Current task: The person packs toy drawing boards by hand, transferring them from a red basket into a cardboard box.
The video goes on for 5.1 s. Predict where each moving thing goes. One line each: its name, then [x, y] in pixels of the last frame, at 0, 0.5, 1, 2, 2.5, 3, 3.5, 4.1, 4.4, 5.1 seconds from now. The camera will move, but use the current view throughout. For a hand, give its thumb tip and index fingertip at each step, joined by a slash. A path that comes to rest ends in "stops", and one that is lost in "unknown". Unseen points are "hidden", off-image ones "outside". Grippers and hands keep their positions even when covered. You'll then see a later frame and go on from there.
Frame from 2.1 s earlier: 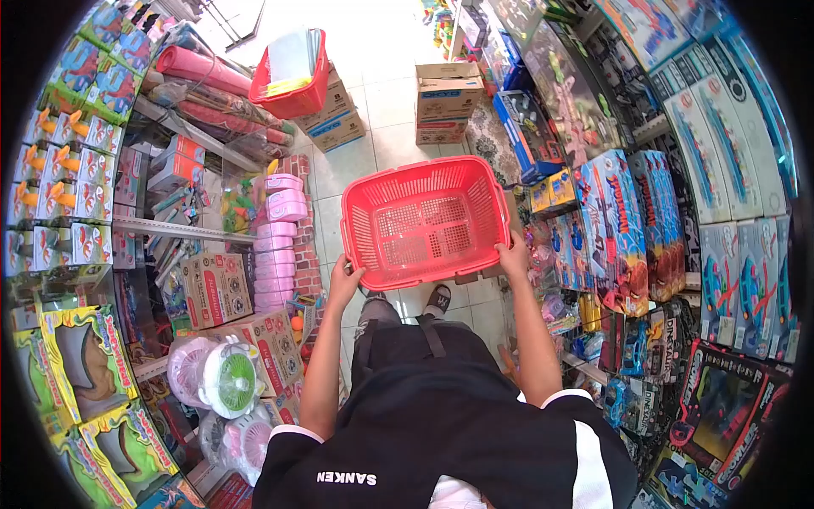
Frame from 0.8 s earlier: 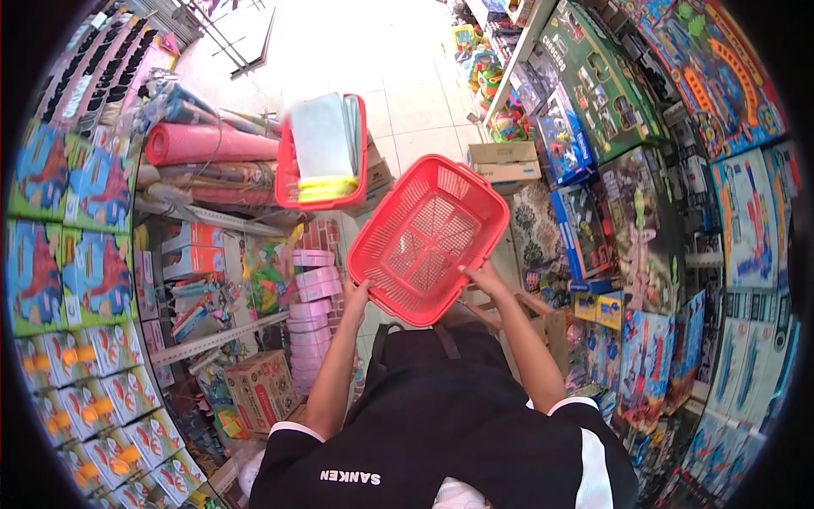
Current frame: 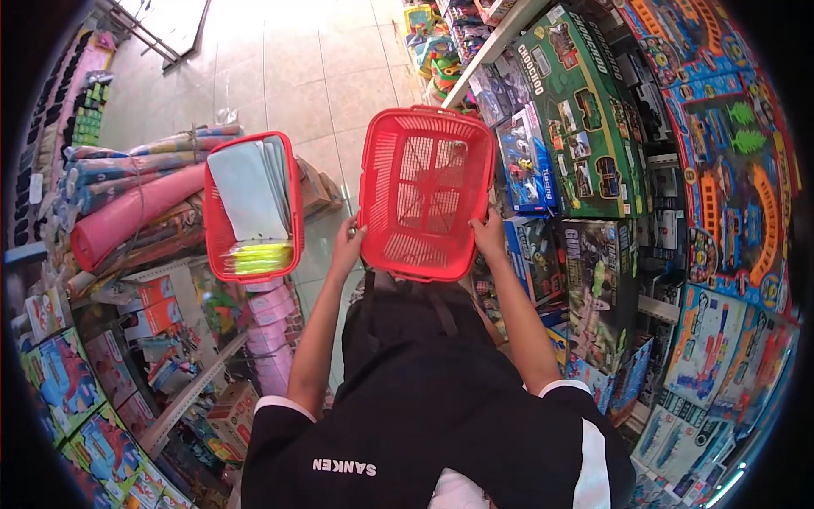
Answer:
empty red plastic basket: [426, 193] [455, 178] [465, 181] stops
red basket of toy boards: [253, 206] [253, 206] [253, 206] [253, 206] [253, 206] [253, 206] [257, 208] [274, 231] [303, 273] [408, 357]
left hand: [365, 227]/[359, 215] [415, 211]/[406, 207] [439, 225]/[429, 217] [369, 326]/[370, 325] [323, 341]/[326, 341] [282, 332]/[286, 333] [204, 243]/[212, 240] [221, 240]/[234, 242] [257, 276]/[262, 272] [359, 341]/[360, 334]
right hand: [473, 218]/[478, 208] [500, 177]/[504, 174] [503, 181]/[509, 171] [414, 259]/[408, 259] [447, 268]/[450, 267] [379, 245]/[383, 246] [286, 201]/[299, 192] [313, 223]/[316, 214] [347, 282]/[353, 268] [431, 394]/[439, 384]

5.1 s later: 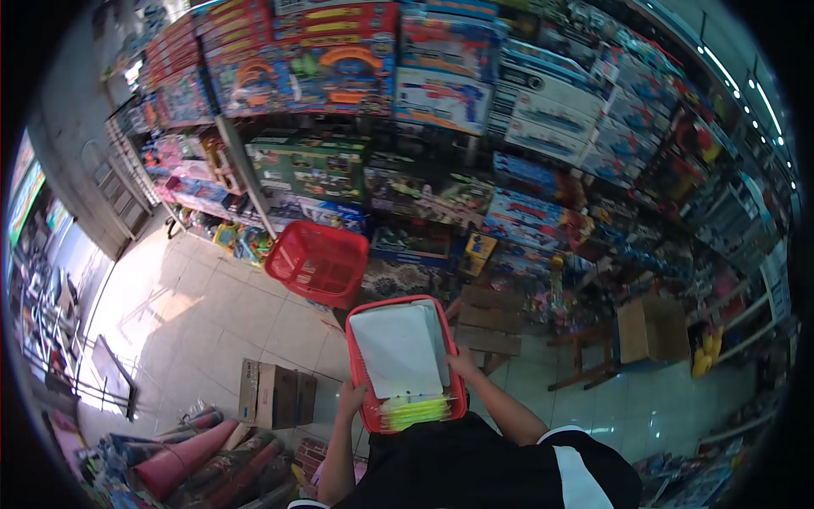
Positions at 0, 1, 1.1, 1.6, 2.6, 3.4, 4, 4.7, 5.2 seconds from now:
red basket of toy boards: [404, 363] [512, 321] [513, 316] [522, 303] [521, 316] stops
green apple toy board pack: [396, 350] [396, 350] [396, 350] [396, 350] [396, 350] [396, 350] [396, 350] [519, 303] [512, 304]
left hand: [362, 387]/[362, 386] [474, 320]/[472, 323] [478, 313]/[475, 315] [481, 304]/[472, 297] [486, 343]/[487, 337] [493, 336]/[488, 337] [498, 334]/[493, 337] [499, 335]/[493, 337] [504, 326]/[494, 318]
right hand: [447, 358]/[445, 349] [542, 330]/[538, 324] [541, 324]/[538, 317] [550, 312]/[559, 304] [501, 347]/[510, 344] [513, 346]/[514, 342] [516, 347]/[518, 346] [518, 344]/[520, 340] [528, 329]/[538, 324]

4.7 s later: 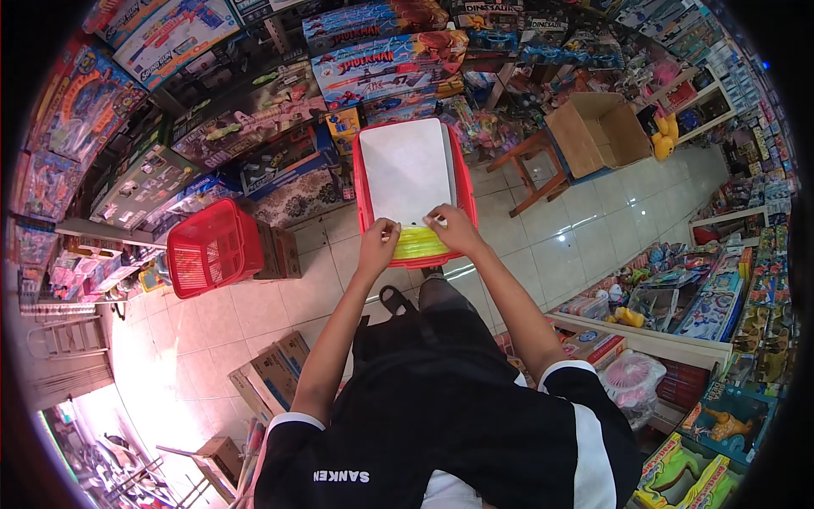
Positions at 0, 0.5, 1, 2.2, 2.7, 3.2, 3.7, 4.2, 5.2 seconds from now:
green apple toy board pack: [406, 176] [403, 178] [378, 150] [356, 189] [411, 215] [465, 225] hidden hidden hidden
green apple toy board pack: hidden hidden [427, 167] [455, 101] [405, 219] [472, 224] [587, 250] [610, 231] [624, 144]
left hand: [399, 226]/[396, 231] [406, 206]/[393, 199] [325, 164]/[366, 162] [320, 201]/[326, 194] [349, 200]/[377, 201] [428, 209]/[434, 209] [566, 242]/[562, 237] [596, 223]/[587, 218] [615, 128]/[604, 126]
right hand: [429, 223]/[432, 215] [438, 193]/[447, 182] [456, 150]/[455, 144] [483, 128]/[485, 120] [459, 249]/[468, 253] [529, 254]/[548, 234] [603, 270]/[597, 269] [623, 250]/[615, 250] [636, 163]/[634, 171]

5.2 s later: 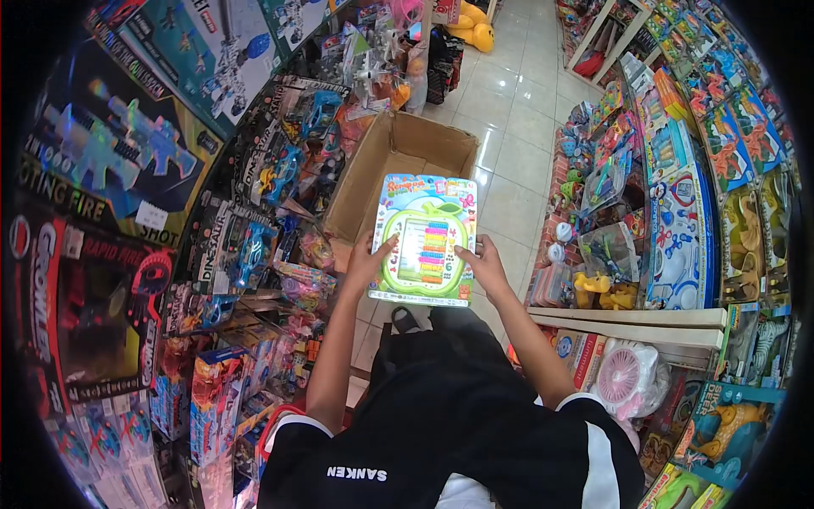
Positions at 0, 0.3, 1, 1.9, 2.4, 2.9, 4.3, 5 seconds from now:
green apple toy board pack: [424, 241] [403, 194] [414, 219] stops
left hand: [395, 240]/[386, 235] [377, 193]/[360, 188] [397, 223]/[382, 210] [346, 261]/[346, 260] [386, 356]/[386, 365] [398, 375]/[396, 377] [337, 491]/[338, 488] [323, 468]/[318, 458]
right hand: [458, 248]/[466, 241] [435, 209]/[440, 205] [422, 227]/[451, 223] [470, 216]/[476, 209] [491, 339]/[491, 334] [496, 345]/[494, 345] [399, 418]/[397, 413] [333, 452]/[332, 438]

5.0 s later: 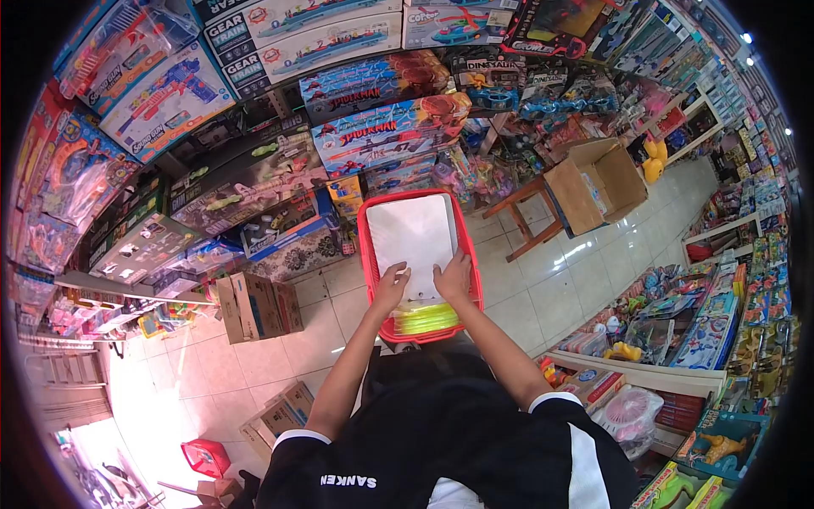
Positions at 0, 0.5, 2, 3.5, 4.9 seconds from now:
red apple toy board pack: [412, 247] [397, 248] [381, 269] [556, 298] hidden
yellow-green apple toy board pack: hidden [430, 229] [432, 214] [598, 268] [621, 164]
left hand: [410, 272]/[406, 264] [410, 267]/[403, 261] [362, 283]/[361, 269] [578, 253]/[568, 250] [614, 157]/[611, 162]
right hand: [441, 264]/[463, 248] [425, 274]/[433, 266] [467, 243]/[471, 230] [625, 273]/[623, 271] [637, 191]/[630, 189]

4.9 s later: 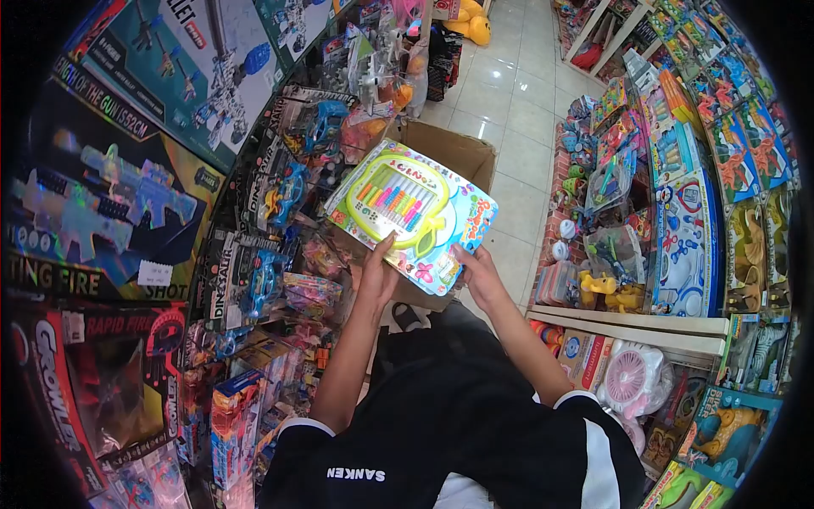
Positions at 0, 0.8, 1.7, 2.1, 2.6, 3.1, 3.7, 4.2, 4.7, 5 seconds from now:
yellow-green apple toy board pack: [411, 215] [446, 176] [422, 190] [424, 230] stops
left hand: [389, 237]/[397, 226] [405, 192]/[398, 187] [403, 210]/[389, 204] [404, 248]/[385, 237] [405, 247]/[394, 233] [393, 244]/[388, 234] [397, 350]/[392, 350] [424, 388]/[418, 383] [433, 447]/[434, 447] [436, 469]/[439, 467]
right hand: [462, 244]/[452, 236] [494, 160]/[487, 152] [446, 196]/[451, 188] [433, 233]/[459, 235] [434, 237]/[468, 232] [461, 236]/[465, 222] [483, 328]/[487, 329] [529, 359]/[529, 359] [509, 359]/[510, 358] [486, 366]/[486, 363]

